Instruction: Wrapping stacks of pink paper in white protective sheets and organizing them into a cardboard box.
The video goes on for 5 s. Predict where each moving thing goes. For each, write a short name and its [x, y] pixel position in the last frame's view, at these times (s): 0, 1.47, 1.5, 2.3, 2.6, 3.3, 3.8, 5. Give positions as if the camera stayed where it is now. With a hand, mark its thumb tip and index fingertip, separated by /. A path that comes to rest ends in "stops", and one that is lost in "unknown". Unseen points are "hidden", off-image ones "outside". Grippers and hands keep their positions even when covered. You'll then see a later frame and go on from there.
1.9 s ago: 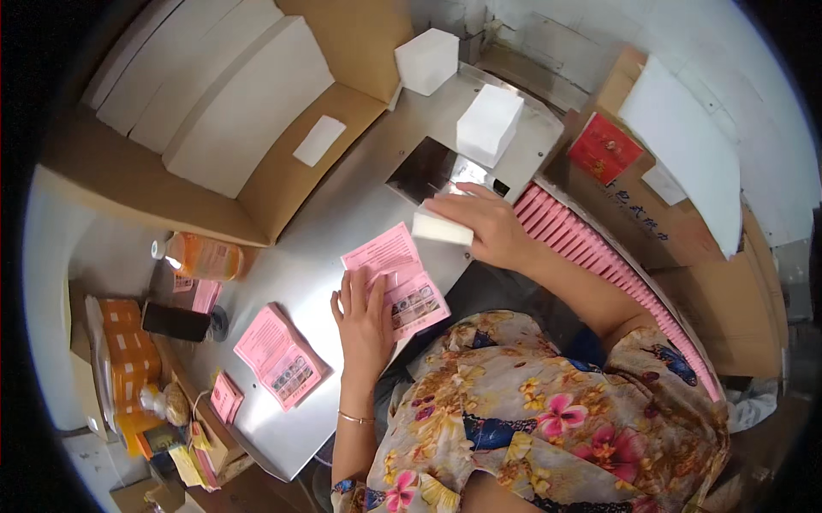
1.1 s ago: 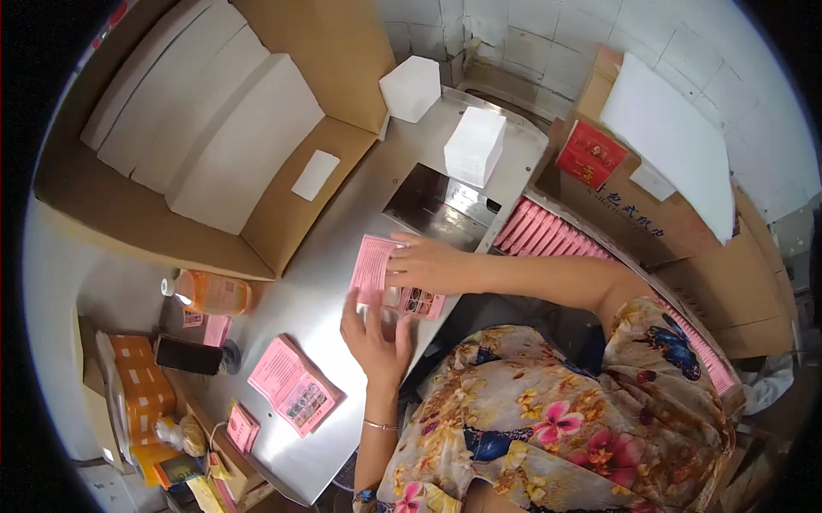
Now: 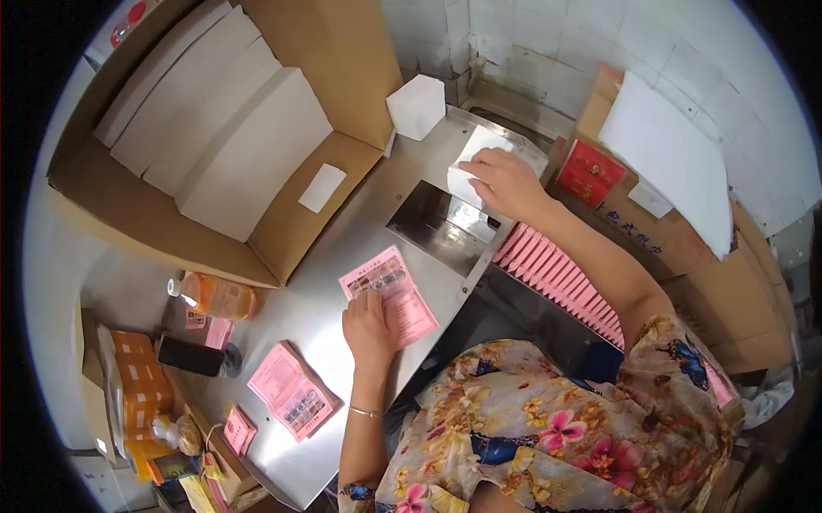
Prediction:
pink printed paper sleeve: [389, 298] [446, 206] [445, 210] hidden hidden hidden hidden hidden
pink printed paper sleeve: [292, 390] [294, 383] [297, 380] [406, 303] [411, 273] [410, 278] [427, 306] [458, 220]
small white tissue bundle: hidden hidden hidden [480, 140] [439, 299] [399, 266] hidden hidden
left hand: [385, 306]/[380, 297] [301, 395]/[296, 390] [304, 388]/[299, 384] [410, 337]/[392, 309] [426, 313]/[404, 280] [434, 294]/[422, 281] [426, 331]/[417, 308] [349, 343]/[344, 343]
right hand: [477, 185]/[462, 168] [468, 234]/[451, 223] [469, 226]/[453, 213] [494, 154]/[475, 131] [445, 296]/[425, 292] [474, 179]/[466, 161] [483, 175]/[468, 160] [468, 220]/[459, 212]

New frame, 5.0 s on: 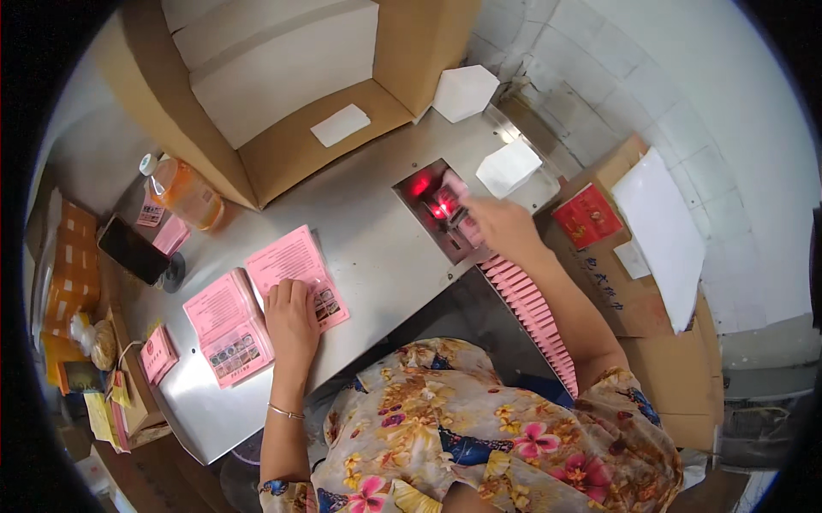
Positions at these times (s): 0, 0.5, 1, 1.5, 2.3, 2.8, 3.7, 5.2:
pink printed paper sleeve: [460, 212] [476, 226] hidden hidden hidden hidden hidden hidden
pink printed paper sleeve: [295, 278] [355, 275] [388, 283] [374, 244] [392, 276] [401, 247] [458, 210] hidden
pink printed paper sleeve: hidden [304, 287] [304, 287] [304, 287] [304, 287] [304, 287] [321, 281] [353, 249]
small white tissue bundle: hidden hidden hidden hidden [484, 196] [431, 285] hidden hidden
small white tissue bundle: hidden hidden hidden hidden hidden hidden [504, 182] [357, 238]
left hand: [309, 296]/[304, 293] [364, 285]/[362, 283] [388, 304]/[394, 289] [407, 288]/[399, 236] [398, 278]/[396, 270] [399, 286]/[394, 248] [337, 303]/[333, 294] [383, 279]/[374, 270]
right hand: [471, 215]/[464, 204] [497, 187]/[493, 174] [510, 187]/[501, 155] [378, 265]/[363, 251] [489, 195]/[484, 182] [440, 285]/[418, 282] [495, 196]/[492, 178] [462, 215]/[456, 197]

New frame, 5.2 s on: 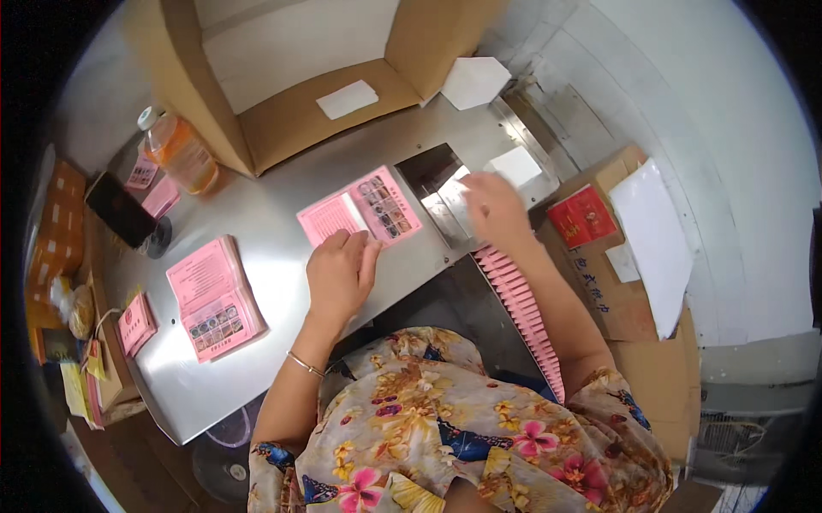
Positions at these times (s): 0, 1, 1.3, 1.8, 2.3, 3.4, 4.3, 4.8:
pink printed paper sleeve: [360, 215] [394, 238] [398, 215] [410, 217] [438, 194] hidden hidden hidden
pink printed paper sleeve: [213, 298] [213, 298] [213, 298] [213, 298] [213, 298] [376, 258] [385, 252] [390, 227]
small white tissue bundle: [514, 167] [438, 243] hidden hidden hidden hidden hidden hidden
small white tissue bundle: hidden hidden hidden hidden hidden [498, 183] [460, 222] [412, 235]
left hand: [378, 257]/[368, 248] [372, 262]/[364, 232] [399, 257]/[390, 205] [390, 296]/[383, 254] [451, 266]/[446, 219] [361, 264]/[366, 242] [363, 245]/[362, 243] [411, 288]/[409, 281]
right hand: [463, 201]/[459, 182] [445, 245]/[430, 224] [387, 229]/[367, 213] [428, 205]/[430, 204] [435, 226]/[428, 219] [491, 191]/[488, 172] [461, 230]/[451, 205] [421, 248]/[390, 233]

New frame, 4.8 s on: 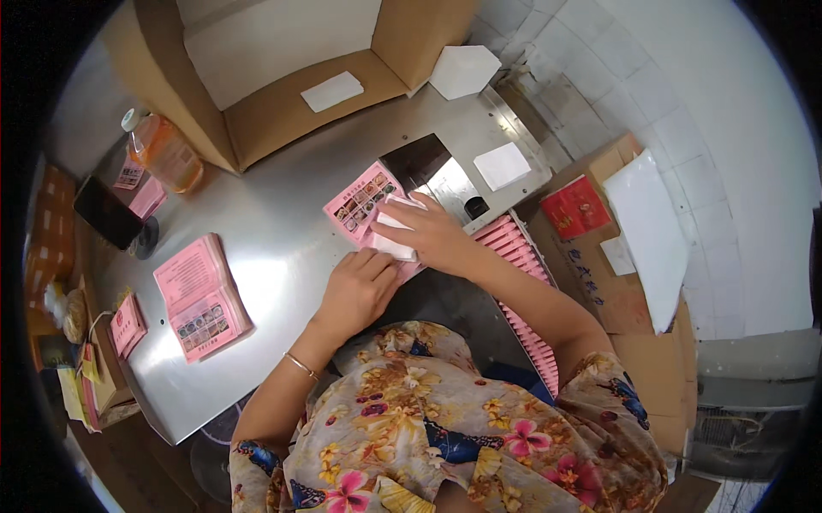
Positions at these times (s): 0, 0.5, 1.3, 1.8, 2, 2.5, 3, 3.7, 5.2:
pink printed paper sleeve: [200, 298] [200, 298] [200, 298] [353, 228] [354, 243] [364, 247] [375, 213] [359, 216] [458, 201]
small white tissue bundle: [398, 228] [399, 267] hidden hidden hidden hidden hidden hidden hidden
small white tissue bundle: hidden hidden hidden [492, 172] [484, 179] [415, 250] [369, 218] hidden hidden
small white tissue bundle: hidden hidden hidden hidden hidden [501, 167] [501, 167] [501, 167] [497, 196]
left hand: [397, 283]/[395, 275] [366, 223]/[364, 216] [399, 283]/[402, 254] [352, 228]/[353, 219] [359, 243]/[353, 243] [345, 234]/[348, 230] [401, 293]/[409, 273] [376, 286]/[385, 268] [328, 250]/[336, 246]
right hand: [407, 241]/[375, 226] [416, 277]/[388, 258] [407, 236]/[395, 227] [490, 180]/[489, 165] [482, 189]/[479, 172] [423, 248]/[399, 235] [368, 233]/[350, 213] [357, 223]/[354, 211] [491, 224]/[480, 191]

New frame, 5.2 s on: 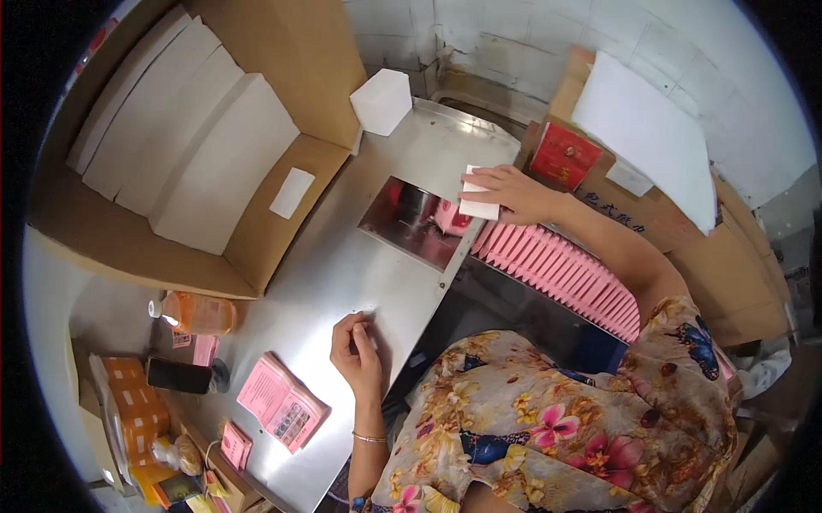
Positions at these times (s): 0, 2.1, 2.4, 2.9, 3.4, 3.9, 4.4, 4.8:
pink printed paper sleeve: [280, 401] [351, 297] [359, 300] [365, 316] [365, 315] [368, 319] [380, 322] [393, 288]
tall white tissue stack: [381, 101] [381, 101] [381, 101] [388, 118] [455, 169] [455, 159] stops
small white tissue bundle: [480, 192] hidden [343, 315] hidden hidden hidden hidden hidden
small white tissue bundle: hidden hidden hidden hidden hidden [465, 148] [459, 139] [414, 275]
left hand: [357, 324]/[363, 317] [392, 309]/[354, 282] [385, 327]/[378, 313] [392, 324]/[380, 303] [383, 315]/[375, 300] [376, 329]/[370, 321] [383, 347]/[371, 321] [407, 319]/[384, 289]
right hand: [493, 219]/[463, 197] [383, 303]/[368, 303] [413, 168]/[386, 153] [408, 112]/[377, 100] [476, 183]/[442, 147] [465, 167]/[452, 152] [475, 148]/[443, 121] [429, 271]/[402, 267]

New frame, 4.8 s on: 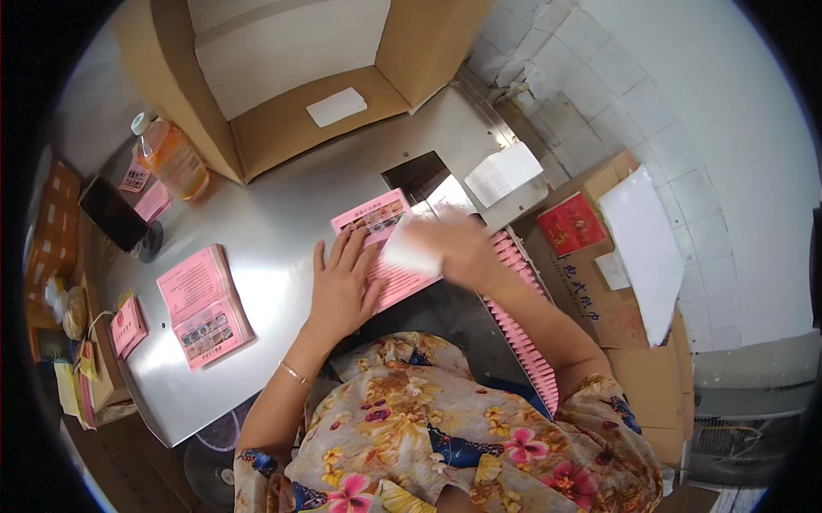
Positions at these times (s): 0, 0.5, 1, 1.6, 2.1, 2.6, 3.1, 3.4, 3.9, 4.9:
pink printed paper sleeve: [385, 248] [371, 220] [450, 194] hidden hidden hidden hidden hidden hidden hidden
pink printed paper sleeve: [204, 305] [204, 305] [207, 297] [364, 267] [366, 265] [366, 265] [383, 235] [364, 215] [374, 224] [368, 222]
small white tissue bundle: hidden hidden hidden [511, 163] [512, 162] [509, 159] [399, 279] hidden hidden hidden
left hand: [376, 284]/[371, 244] [386, 275]/[377, 222] [200, 319]/[196, 321] [346, 286]/[350, 274] [343, 292]/[348, 261] [343, 292]/[347, 262] [372, 286]/[374, 243] [387, 264]/[374, 210] [381, 253]/[380, 233] [385, 263]/[383, 212]
right hand: [428, 250]/[409, 232] [377, 232]/[369, 220] [459, 223]/[452, 207] [487, 181]/[490, 167] [485, 183]/[490, 169] [493, 180]/[490, 158] [407, 283]/[383, 276] [358, 242]/[352, 232] [491, 178]/[494, 163] [367, 245]/[365, 235]

